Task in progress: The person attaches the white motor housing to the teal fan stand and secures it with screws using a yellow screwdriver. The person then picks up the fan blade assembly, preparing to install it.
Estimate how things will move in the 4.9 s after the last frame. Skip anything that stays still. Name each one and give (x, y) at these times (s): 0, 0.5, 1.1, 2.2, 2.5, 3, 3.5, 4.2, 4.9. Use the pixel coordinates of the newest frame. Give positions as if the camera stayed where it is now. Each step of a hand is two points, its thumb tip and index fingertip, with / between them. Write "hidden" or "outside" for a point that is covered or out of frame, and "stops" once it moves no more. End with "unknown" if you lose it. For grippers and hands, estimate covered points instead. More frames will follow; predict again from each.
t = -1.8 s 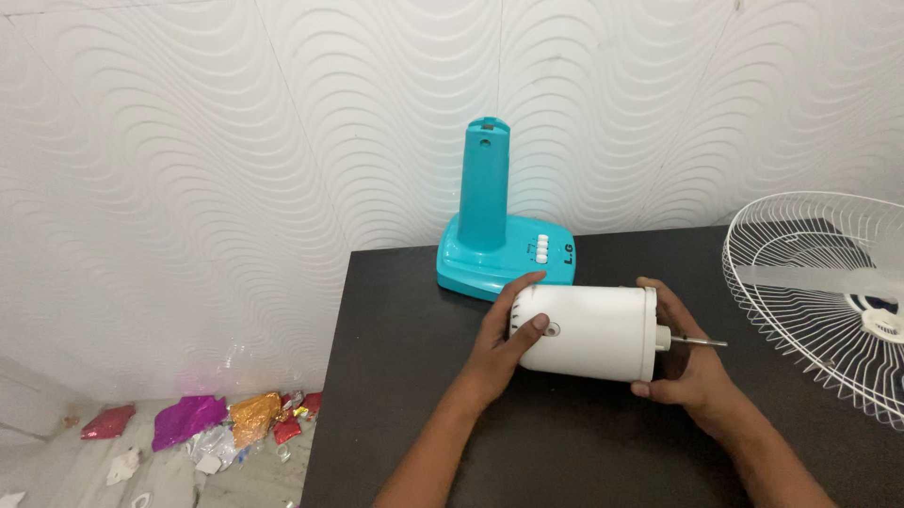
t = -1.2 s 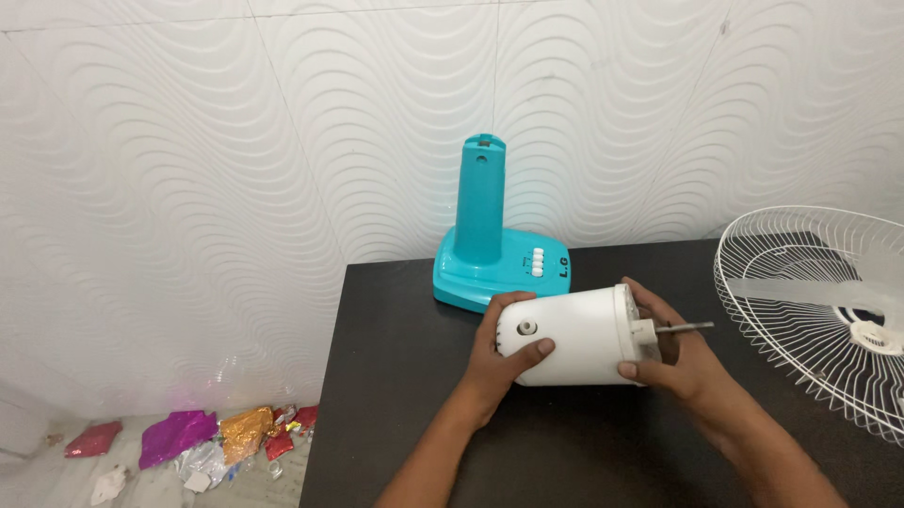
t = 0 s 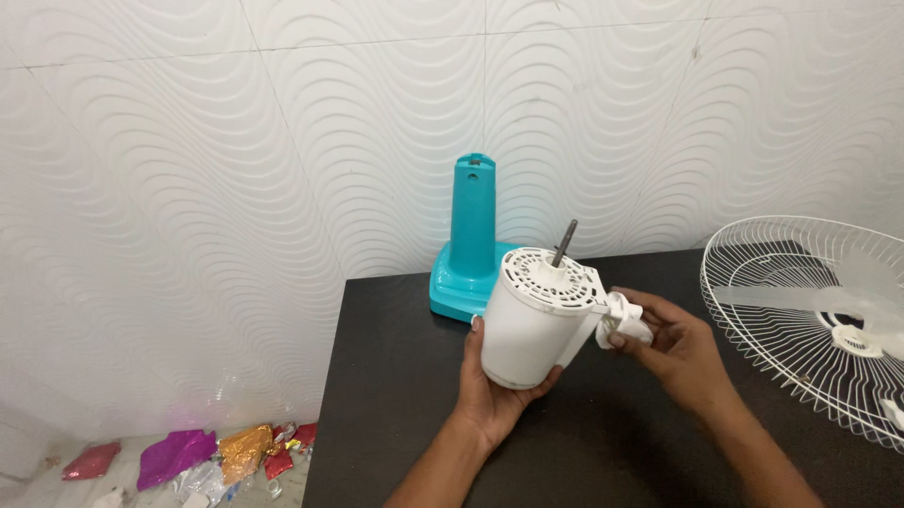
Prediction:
white fan motor housing: (540, 320) (587, 349) (536, 348) (499, 328) (493, 326) (493, 328) (498, 323) (539, 335) (556, 340)
left hand: (468, 316)/(524, 318) (576, 383)/(545, 312) (551, 366)/(511, 306) (535, 356)/(434, 268) (525, 348)/(461, 279) (513, 337)/(451, 287) (530, 346)/(463, 285) (560, 382)/(505, 308) (575, 398)/(531, 314)
right hand: (610, 337)/(610, 289) (658, 346)/(649, 324) (585, 319)/(591, 304) (568, 335)/(570, 314) (551, 334)/(555, 307) (557, 335)/(565, 292) (635, 350)/(639, 305) (573, 401)/(599, 297) (566, 402)/(583, 299)

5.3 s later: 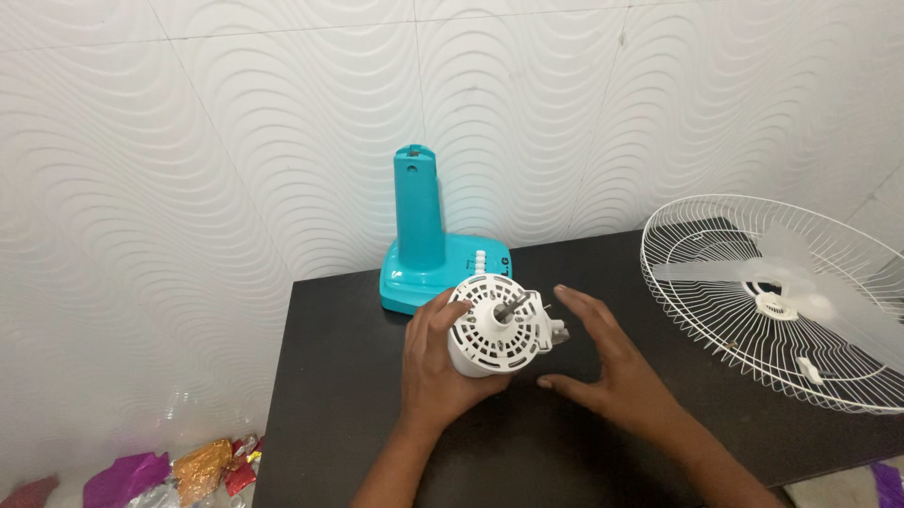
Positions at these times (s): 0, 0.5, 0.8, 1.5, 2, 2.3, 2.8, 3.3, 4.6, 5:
white fan motor housing: (496, 327) (465, 308) (464, 309) (499, 330) (507, 332) (493, 327) (480, 327) (477, 326) (345, 304) (346, 302)
left hand: (512, 373)/(466, 304) (497, 343)/(429, 284) (495, 343)/(426, 286) (517, 375)/(472, 301) (535, 375)/(476, 286) (529, 369)/(464, 279) (511, 362)/(452, 283) (508, 357)/(447, 281) (381, 310)/(289, 284) (382, 309)/(292, 284)
right hand: (542, 386)/(557, 289) (611, 390)/(619, 350) (622, 381)/(621, 350) (565, 356)/(558, 332) (571, 358)/(565, 336) (565, 364)/(563, 339) (560, 367)/(567, 341) (562, 367)/(577, 328) (476, 358)/(487, 306) (476, 354)/(482, 293)

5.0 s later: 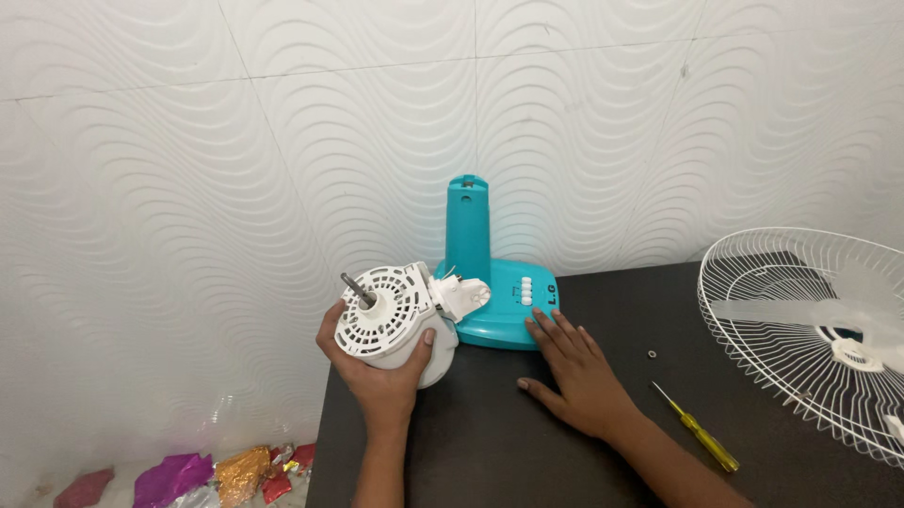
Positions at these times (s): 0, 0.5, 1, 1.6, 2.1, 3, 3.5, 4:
white fan motor housing: (394, 323) (401, 327) (429, 328) (449, 333) (411, 328) (369, 323) (381, 328) (391, 328)
teal fan stand: (472, 268) (472, 268) (472, 268) (472, 268) (472, 268) (531, 274) (601, 282) (590, 299)
small metal nut: (651, 354) hidden hidden (799, 373) hidden hidden hidden hidden
left hand: (429, 332)/(343, 302) (436, 337)/(350, 304) (468, 345)/(387, 300) (488, 360)/(414, 304) (453, 345)/(369, 307) (409, 329)/(318, 317) (416, 334)/(331, 313) (425, 338)/(342, 311)
right hand: (520, 383)/(529, 320) (627, 353)/(629, 343) (640, 362)/(644, 354) (777, 383)/(775, 376) (570, 351)/(569, 313) (496, 275)/(504, 221) (556, 300)/(524, 271) (559, 344)/(519, 313)

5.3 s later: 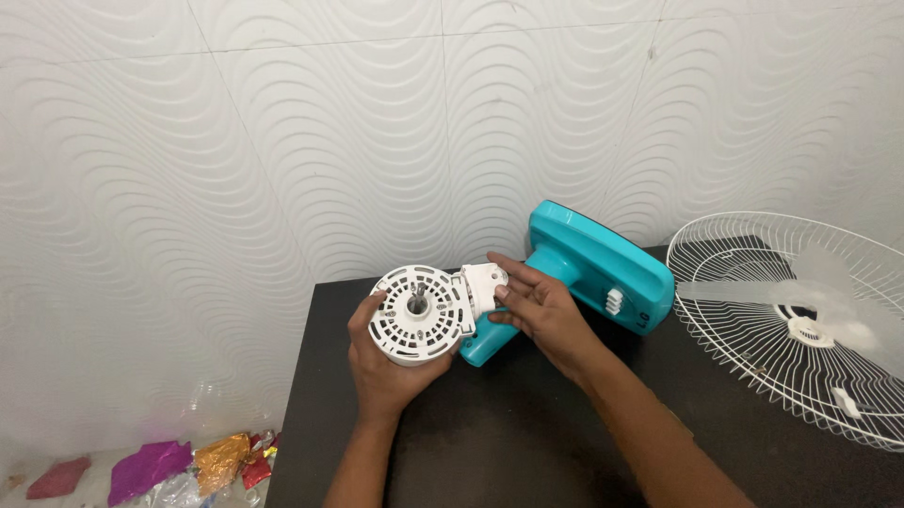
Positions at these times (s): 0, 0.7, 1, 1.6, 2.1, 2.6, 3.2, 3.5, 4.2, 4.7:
white fan motor housing: (420, 316) (422, 316) (419, 309) (383, 365) (378, 356) (386, 350) (387, 350) (387, 348) (380, 355) (372, 353)
teal fan stand: (565, 272) (565, 272) (565, 272) (565, 272) (565, 272) (565, 272) (565, 272) (565, 272) (590, 260) (580, 256)
left hand: (461, 338)/(382, 290) (465, 338)/(385, 292) (462, 333)/(380, 288) (414, 343)/(342, 307) (409, 402)/(330, 318) (344, 420)/(381, 345) (452, 383)/(430, 332) (455, 379)/(430, 331) (449, 385)/(422, 339) (446, 381)/(423, 324)
right hand: (496, 289)/(487, 256) (511, 303)/(500, 277) (507, 309)/(503, 320) (466, 335)/(463, 359) (466, 342)/(449, 320) (464, 360)/(450, 320) (472, 350)/(457, 314) (545, 311)/(566, 306) (521, 299)/(513, 294) (517, 300)/(508, 296)

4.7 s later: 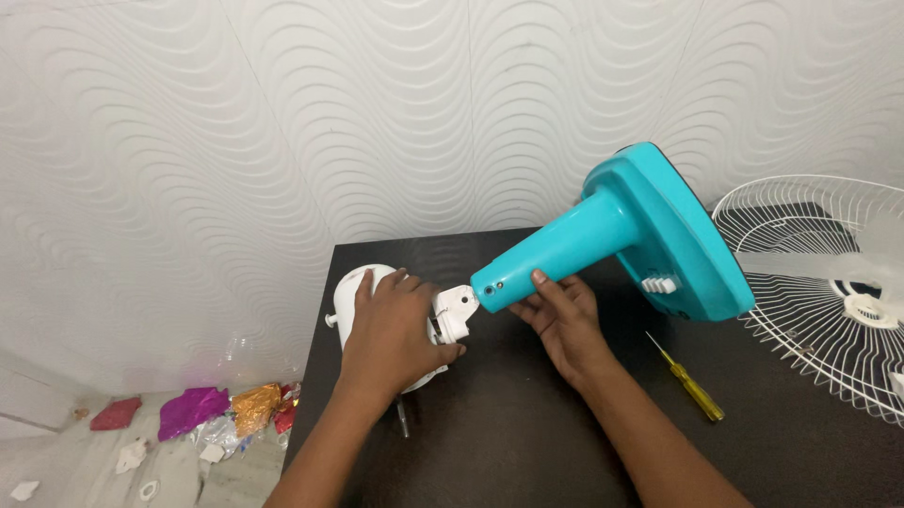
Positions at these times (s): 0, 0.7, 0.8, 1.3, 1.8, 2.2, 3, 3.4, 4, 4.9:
teal fan stand: (613, 229) (586, 237) (590, 238) (586, 237) (584, 232) (582, 234) (582, 234) (579, 232) (585, 234) (605, 232)
left hand: (458, 357)/(436, 295) (450, 358)/(429, 297) (450, 354)/(428, 296) (453, 350)/(426, 300) (455, 349)/(431, 283) (453, 354)/(431, 292) (451, 355)/(437, 262) (452, 352)/(441, 273) (456, 355)/(444, 268) (451, 358)/(433, 260)
right hand: (538, 273)/(529, 268) (511, 287)/(505, 275) (510, 289)/(504, 274) (508, 282)/(500, 275) (507, 284)/(499, 276) (508, 284)/(495, 275) (509, 281)/(497, 272) (508, 280)/(493, 276) (516, 340)/(507, 317) (821, 366)/(805, 346)

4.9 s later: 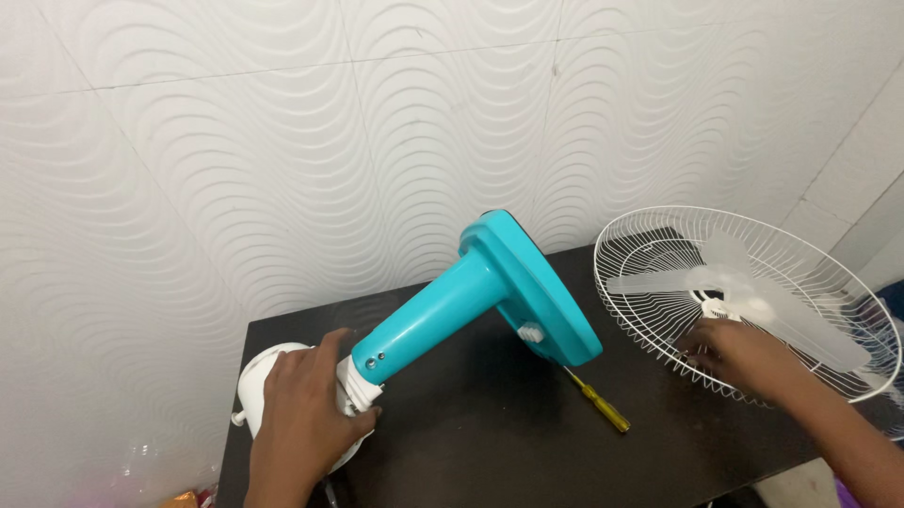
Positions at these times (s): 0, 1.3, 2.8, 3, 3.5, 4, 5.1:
left hand: (375, 417)/(346, 323) (379, 411)/(353, 341) (377, 420)/(366, 340) (378, 419)/(372, 348) (377, 413)/(377, 353) (380, 412)/(376, 353) (383, 401)/(385, 346)
right hand: (692, 362)/(679, 347) (385, 376)/(379, 364) (407, 395)/(381, 360) (456, 415)/(438, 367) (694, 328)/(696, 313) (679, 343)/(670, 331) (429, 382)/(425, 374)

